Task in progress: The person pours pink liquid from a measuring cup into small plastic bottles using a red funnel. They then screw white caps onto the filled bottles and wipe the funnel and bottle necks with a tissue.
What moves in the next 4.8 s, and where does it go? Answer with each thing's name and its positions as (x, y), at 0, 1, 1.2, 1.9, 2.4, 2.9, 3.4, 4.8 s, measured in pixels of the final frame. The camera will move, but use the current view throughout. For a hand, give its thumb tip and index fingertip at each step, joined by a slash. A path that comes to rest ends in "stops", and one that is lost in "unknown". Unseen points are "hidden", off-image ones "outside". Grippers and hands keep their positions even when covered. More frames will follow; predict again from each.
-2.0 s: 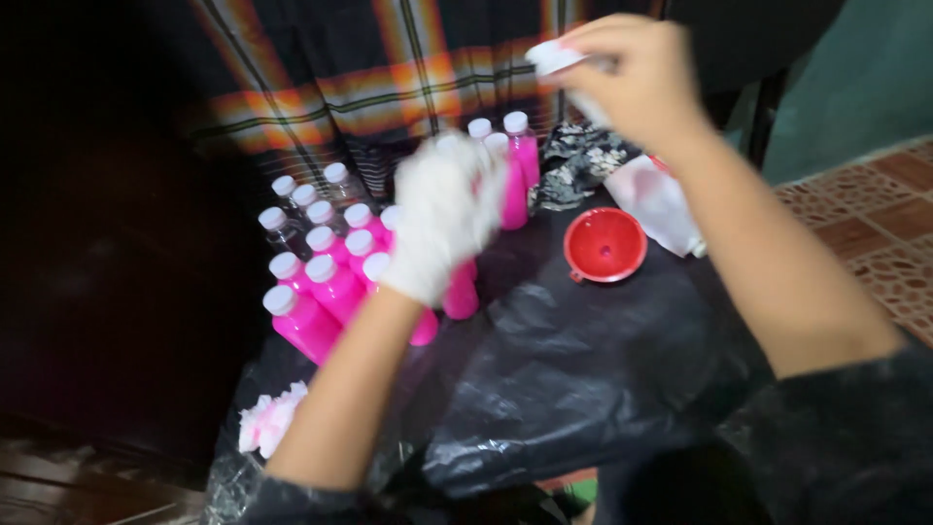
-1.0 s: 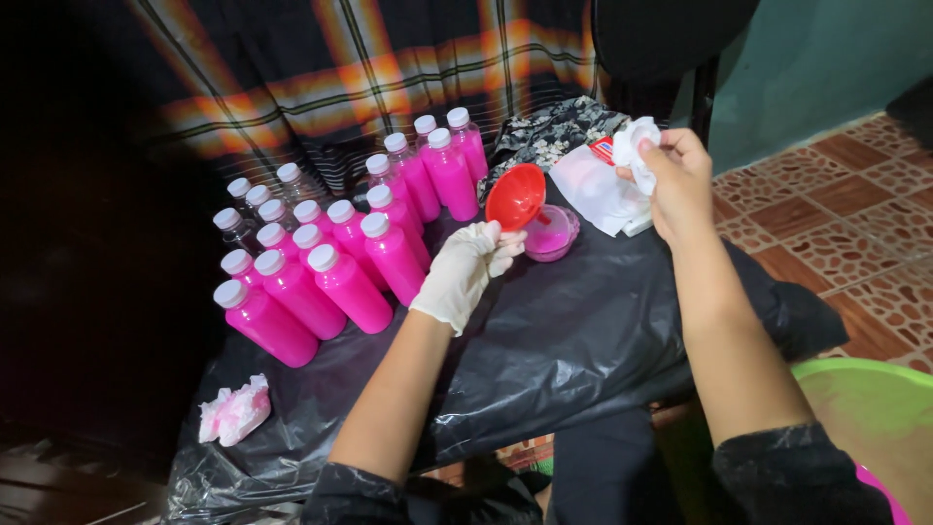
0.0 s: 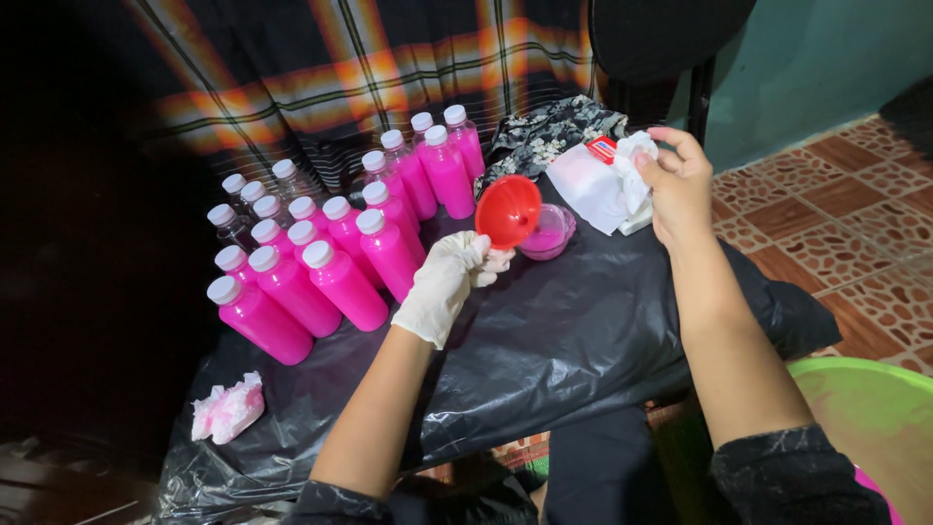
red plastic funnel: (510, 211) (516, 225) (518, 229) (514, 228) (505, 223) (518, 234) (515, 230) (497, 228)
crumpled white tissue: (636, 163) (623, 158) (622, 160) (622, 160) (614, 166) (621, 162) (620, 158) (608, 174)
left hand: (492, 235)/(491, 250) (492, 239)/(491, 252) (491, 239)/(490, 251) (492, 247)/(493, 258) (486, 248)/(488, 258) (490, 248)/(490, 258) (490, 248)/(491, 259) (479, 250)/(480, 260)
right hand: (635, 152)/(650, 130) (625, 163)/(632, 142) (626, 159)/(631, 142) (623, 162)/(635, 139) (611, 170)/(626, 140) (622, 160)/(633, 132) (631, 156)/(629, 138) (608, 178)/(616, 165)

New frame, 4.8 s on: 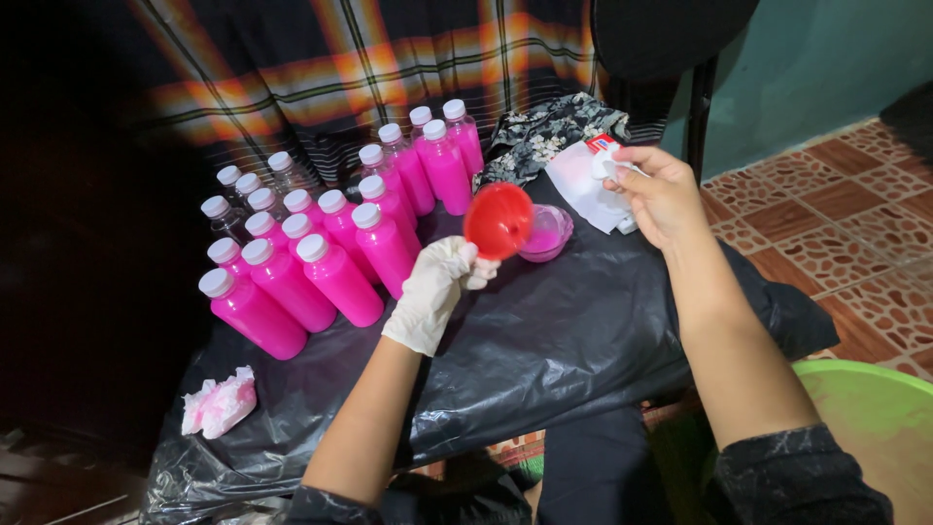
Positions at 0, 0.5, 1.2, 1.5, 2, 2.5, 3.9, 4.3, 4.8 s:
red plastic funnel: (499, 222) (503, 233) (496, 227) (492, 220) (481, 212) (467, 225) (454, 255) (455, 267) (490, 282)
crumpled white tissue: (612, 168) (605, 174) (611, 171) (617, 177) (584, 167) (560, 173) (525, 242) (526, 269) (529, 273)
left hand: (480, 244)/(480, 255) (477, 247)/(477, 258) (476, 249)/(473, 261) (477, 243)/(474, 256) (463, 233)/(461, 238) (453, 240)/(455, 235) (435, 287)/(442, 302) (427, 295)/(436, 312) (447, 307)/(456, 324)
right hand: (612, 173)/(620, 159) (597, 178)/(609, 143) (600, 164)/(620, 147) (602, 169)/(607, 142) (572, 174)/(588, 140) (554, 177)/(567, 147) (523, 261)/(527, 227) (534, 289)/(526, 253) (538, 279)/(546, 248)

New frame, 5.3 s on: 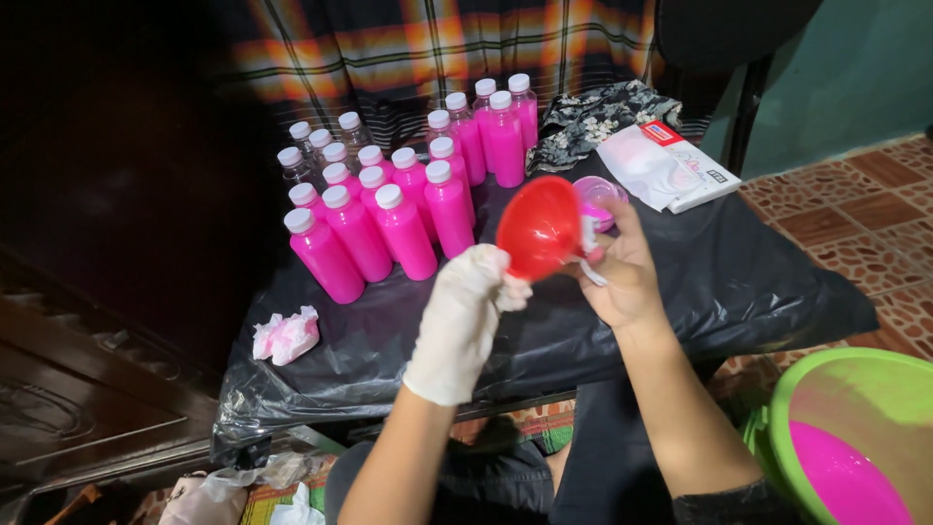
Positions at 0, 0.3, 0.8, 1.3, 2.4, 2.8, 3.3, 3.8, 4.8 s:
red plastic funnel: (542, 229) (517, 233) (515, 256) (436, 266) (474, 298) (471, 304) (481, 302) (496, 290) (452, 270)
crumpled white tissue: (590, 245) (573, 268) (566, 298) (584, 278) (554, 299) (561, 315) (542, 285) (543, 271) (572, 247)
left hand: (501, 254)/(505, 268) (477, 254)/(480, 264) (478, 270)/(482, 273) (429, 294)/(421, 298) (438, 329)/(448, 330) (433, 331)/(444, 334) (450, 332)/(456, 339) (471, 319)/(481, 333) (423, 298)/(423, 314)
right hand: (594, 253)/(603, 205) (583, 240)/(563, 237) (547, 293)/(554, 260) (575, 269)/(581, 237) (581, 336)/(557, 280) (591, 340)/(557, 289) (543, 298)/(541, 275) (529, 281)/(537, 265) (563, 255)/(567, 236)

